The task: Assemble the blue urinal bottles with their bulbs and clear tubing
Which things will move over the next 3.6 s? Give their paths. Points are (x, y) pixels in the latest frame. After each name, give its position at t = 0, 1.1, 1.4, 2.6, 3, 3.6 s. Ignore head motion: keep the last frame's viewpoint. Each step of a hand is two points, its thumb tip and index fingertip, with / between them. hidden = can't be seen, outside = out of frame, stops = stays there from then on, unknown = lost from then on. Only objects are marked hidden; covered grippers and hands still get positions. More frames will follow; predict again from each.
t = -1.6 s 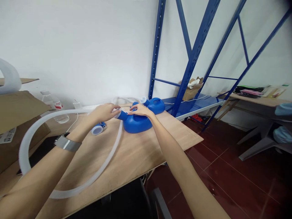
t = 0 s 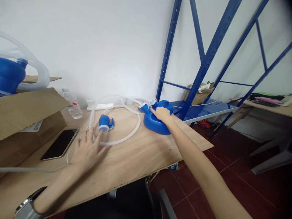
blue urinal bottle: (157, 123) (141, 125) (132, 124) (136, 117) stops
blue bulb cup with handle: (105, 123) (105, 123) (103, 117) (103, 113) stops
clear corrugated tube with cap: (112, 142) (96, 121) (89, 120) (78, 123) stops
translucent white lid: (104, 128) (104, 128) (105, 122) (109, 117) stops
blue urinal bottle: (164, 107) (164, 107) (164, 107) (164, 107) (164, 107) (159, 115)
left hand: (106, 144)/(101, 130) (106, 125)/(103, 117) (111, 125)/(105, 118) (114, 130)/(113, 121) (114, 130)/(113, 123) (114, 129)/(113, 120)
right hand: (150, 108)/(156, 112) (139, 120)/(138, 110) (130, 116)/(128, 110) (144, 106)/(148, 100) (141, 108)/(145, 105) (141, 103)/(145, 106)

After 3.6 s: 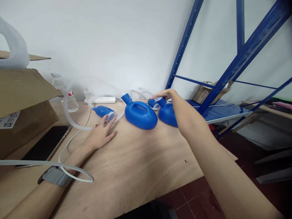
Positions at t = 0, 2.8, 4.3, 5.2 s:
blue urinal bottle: (141, 115) hidden (143, 139) (141, 141)
blue bulb cup with handle: (104, 112) (168, 140) (95, 154) (95, 154)
clear corrugated tube with cap: (71, 119) hidden (50, 180) (53, 176)
blue urinal bottle: (169, 114) (168, 104) stops
left hand: (116, 129)/(114, 117) (136, 133)/(144, 130) (116, 123)/(114, 136) (120, 121)/(123, 110)

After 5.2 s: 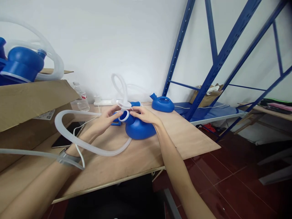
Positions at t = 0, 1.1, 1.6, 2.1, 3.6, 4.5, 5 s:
blue urinal bottle: (140, 127) (142, 127) (142, 127) (145, 127) (156, 118) stops
blue bulb cup with handle: (116, 120) (116, 120) (116, 120) (116, 120) (111, 118) (114, 113) (117, 117)
clear corrugated tube with cap: (84, 144) (82, 148) (83, 154) (84, 151) (92, 157) (94, 155) (87, 183)
left hand: (125, 111)/(127, 106) (132, 119)/(124, 114) (126, 114)/(124, 115) (133, 120)/(127, 125) (125, 139)/(124, 131) (109, 121)/(104, 110) (108, 115)/(111, 116)
right hand: (129, 113)/(124, 111) (134, 108)/(139, 101) (136, 108)/(137, 104) (137, 107)/(138, 110) (127, 114)/(124, 112) (127, 118)/(122, 108) (125, 116)/(125, 108)

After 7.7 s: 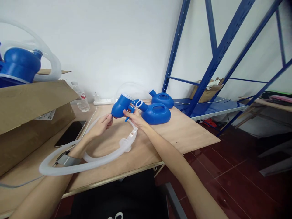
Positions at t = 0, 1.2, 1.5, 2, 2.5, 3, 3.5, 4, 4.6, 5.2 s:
blue bulb cup with handle: (121, 106) (128, 151) (108, 145) (125, 117) (118, 117) (121, 120) (122, 120) (123, 118) (123, 117) (124, 115)
clear corrugated tube with cap: (82, 167) (98, 133) (101, 127) (107, 114) (112, 142) stops
translucent white lid: (127, 97) (129, 130) (101, 139) (128, 105) (110, 106) hidden hidden hidden (113, 115) (113, 113)
right hand: (123, 111)/(125, 105) (139, 156)/(130, 145) (113, 158)/(106, 138) (127, 115)/(126, 115) (117, 114)/(116, 106) (118, 126)/(114, 114) (124, 124)/(116, 117) (127, 122)/(118, 117) (125, 121)/(118, 115) (127, 120)/(119, 114)

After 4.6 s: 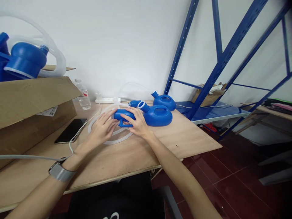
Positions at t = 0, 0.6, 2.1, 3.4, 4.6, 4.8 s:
blue bulb cup with handle: (125, 117) (125, 115) (127, 113) (182, 142) (129, 115) (128, 113)
translucent white lid: (115, 114) (114, 113) (116, 112) (110, 116) (99, 114) (108, 117)
left hand: (116, 124)/(118, 123) (119, 123)/(118, 127) (112, 119)/(114, 118) (104, 119)/(99, 126) (99, 108)/(95, 120) (114, 115)/(108, 123)
right hand: (126, 121)/(119, 115) (128, 121)/(120, 113) (127, 119)/(124, 112) (188, 147)/(185, 131) (130, 119)/(126, 114) (130, 116)/(124, 110)

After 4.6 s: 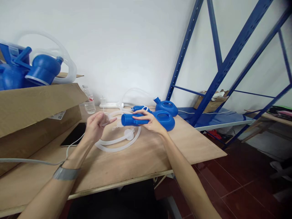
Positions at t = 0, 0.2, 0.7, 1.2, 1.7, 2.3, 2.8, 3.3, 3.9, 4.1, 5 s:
blue bulb cup with handle: (133, 120) (132, 118) (126, 123) (125, 126) (127, 116) (123, 121) (127, 118) (131, 125) (133, 122) stops
translucent white lid: (105, 119) (112, 122) (112, 126) (112, 129) (105, 115) (114, 120) (119, 108) (126, 113) (129, 110) stops
left hand: (106, 113)/(101, 124) (119, 120)/(113, 127) (112, 127)/(112, 128) (114, 131)/(112, 128) (108, 118)/(103, 107) (120, 124)/(114, 110) (121, 108)/(119, 105) (123, 112)/(125, 109) (131, 117)/(127, 108) (131, 118)/(127, 110) (130, 117)/(125, 109)
right hand: (135, 124)/(130, 119) (134, 121)/(129, 115) (130, 119)/(124, 115) (133, 128)/(127, 118) (127, 119)/(128, 112) (121, 127)/(122, 115) (142, 110)/(126, 112) (137, 111)/(125, 113) (137, 112)/(131, 109) stops

